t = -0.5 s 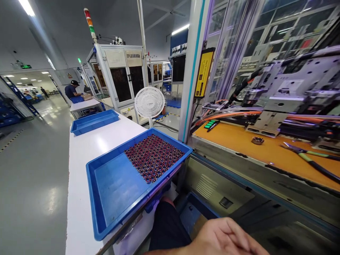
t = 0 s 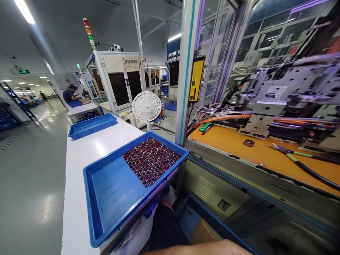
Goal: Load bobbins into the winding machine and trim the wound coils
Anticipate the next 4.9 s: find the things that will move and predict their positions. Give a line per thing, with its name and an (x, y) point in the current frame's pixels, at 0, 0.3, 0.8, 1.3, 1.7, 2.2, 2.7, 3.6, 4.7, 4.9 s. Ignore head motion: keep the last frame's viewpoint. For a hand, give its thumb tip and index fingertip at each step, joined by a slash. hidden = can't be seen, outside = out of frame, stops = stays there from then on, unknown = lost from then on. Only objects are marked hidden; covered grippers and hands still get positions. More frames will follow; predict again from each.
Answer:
copper-wound ring coil: hidden hidden outside outside outside outside outside outside (248, 231) (246, 232)
wire cutters with green-black handles: (295, 157) (295, 157) (295, 157) (295, 157) (295, 157) (295, 157) (295, 157) (295, 157) outside outside

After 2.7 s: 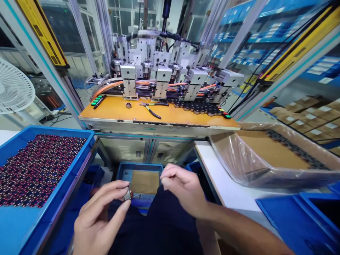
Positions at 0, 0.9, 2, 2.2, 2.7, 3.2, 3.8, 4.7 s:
copper-wound ring coil: (127, 193) (122, 195) (117, 184) (116, 186) (116, 187) (116, 192) (117, 200) (109, 207)
wire cutters with green-black handles: (152, 108) (152, 108) (151, 212) (146, 210) (145, 209) (152, 210) (147, 216) (151, 188)
left hand: (125, 202)/(128, 194) (119, 206)/(125, 202) (115, 194)/(119, 188) (114, 197)/(119, 191) (114, 198)/(118, 192) (113, 203)/(100, 199) (111, 213)/(99, 208) (106, 212)/(97, 194)
right hand: (160, 179)/(160, 183) (143, 124)/(147, 120) (157, 234)/(138, 198) (152, 234)/(132, 196) (149, 229)/(137, 223) (154, 242)/(135, 212) outside/(128, 222) (156, 203)/(136, 180)

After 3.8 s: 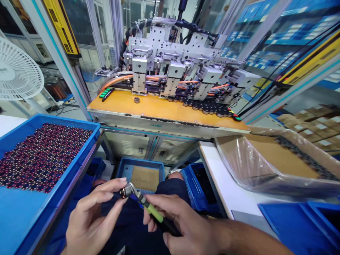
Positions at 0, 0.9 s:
copper-wound ring coil: (126, 191) (119, 197)
wire cutters with green-black handles: (152, 210) (154, 185)
left hand: (119, 203)/(111, 197) (116, 201)/(108, 183)
right hand: (156, 252)/(136, 213) (165, 198)/(145, 174)

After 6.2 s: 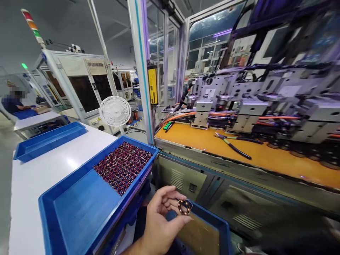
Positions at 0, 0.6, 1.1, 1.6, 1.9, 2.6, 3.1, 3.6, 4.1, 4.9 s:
copper-wound ring coil: (184, 208) (173, 209) (189, 214) (194, 218) (201, 221) (209, 229) (218, 246) outside outside outside
left hand: (193, 220)/(177, 189) (173, 213)/(168, 192) (188, 221)/(182, 195) (192, 224)/(183, 195) (200, 228)/(186, 198) (203, 240)/(199, 215) (218, 254)/(214, 237) outside/(228, 252) outside/(218, 244) outside/(217, 243)

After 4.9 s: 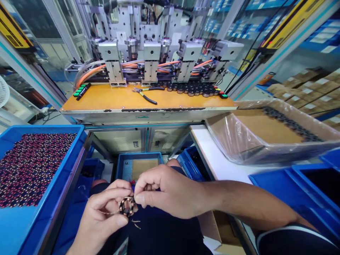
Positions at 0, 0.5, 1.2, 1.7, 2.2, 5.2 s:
copper-wound ring coil: (127, 206) (127, 212) (126, 224) (130, 209) (134, 196) (119, 209)
left hand: (127, 217)/(126, 194) (132, 224)/(130, 203) (122, 245)/(131, 213) (136, 223)/(135, 204) (132, 202)/(134, 193) (91, 206)/(121, 191)
right hand: (137, 200)/(138, 208) (138, 208)/(141, 217) (132, 232)/(134, 217) (137, 202)/(137, 205) (142, 196)/(143, 201) (124, 198)/(124, 209)

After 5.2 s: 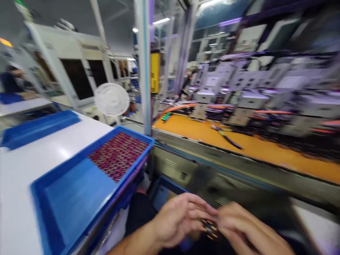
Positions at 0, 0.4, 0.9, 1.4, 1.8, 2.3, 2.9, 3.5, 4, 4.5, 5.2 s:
copper-wound ring coil: (210, 228) (215, 212) (206, 204) (204, 208) (226, 210) (219, 211) (211, 213) (211, 215) (185, 193) (185, 189) (188, 194)
wire cutters with green-black handles: (225, 135) (225, 135) (225, 135) (225, 135) (225, 135) (225, 135) (225, 135) (225, 135) (222, 128) (230, 200) (214, 235)
left hand: (191, 207)/(204, 213) (209, 213)/(208, 209) (202, 211)/(197, 199) (194, 214)/(193, 205) (192, 191)/(190, 184) (211, 217)/(216, 206) (207, 216)/(215, 212) (203, 224)/(216, 224) (181, 202)/(189, 199) (182, 198)/(188, 193) (184, 203)/(193, 198)
right hand: (220, 222)/(216, 233) (229, 210)/(231, 222) (222, 209)/(225, 220) (240, 218)/(209, 209) (224, 216)/(224, 205) (227, 227)/(227, 215) (257, 221)/(258, 226) (226, 223)/(234, 238) (216, 134)/(224, 131) (238, 215)/(223, 192) outside/(204, 218)

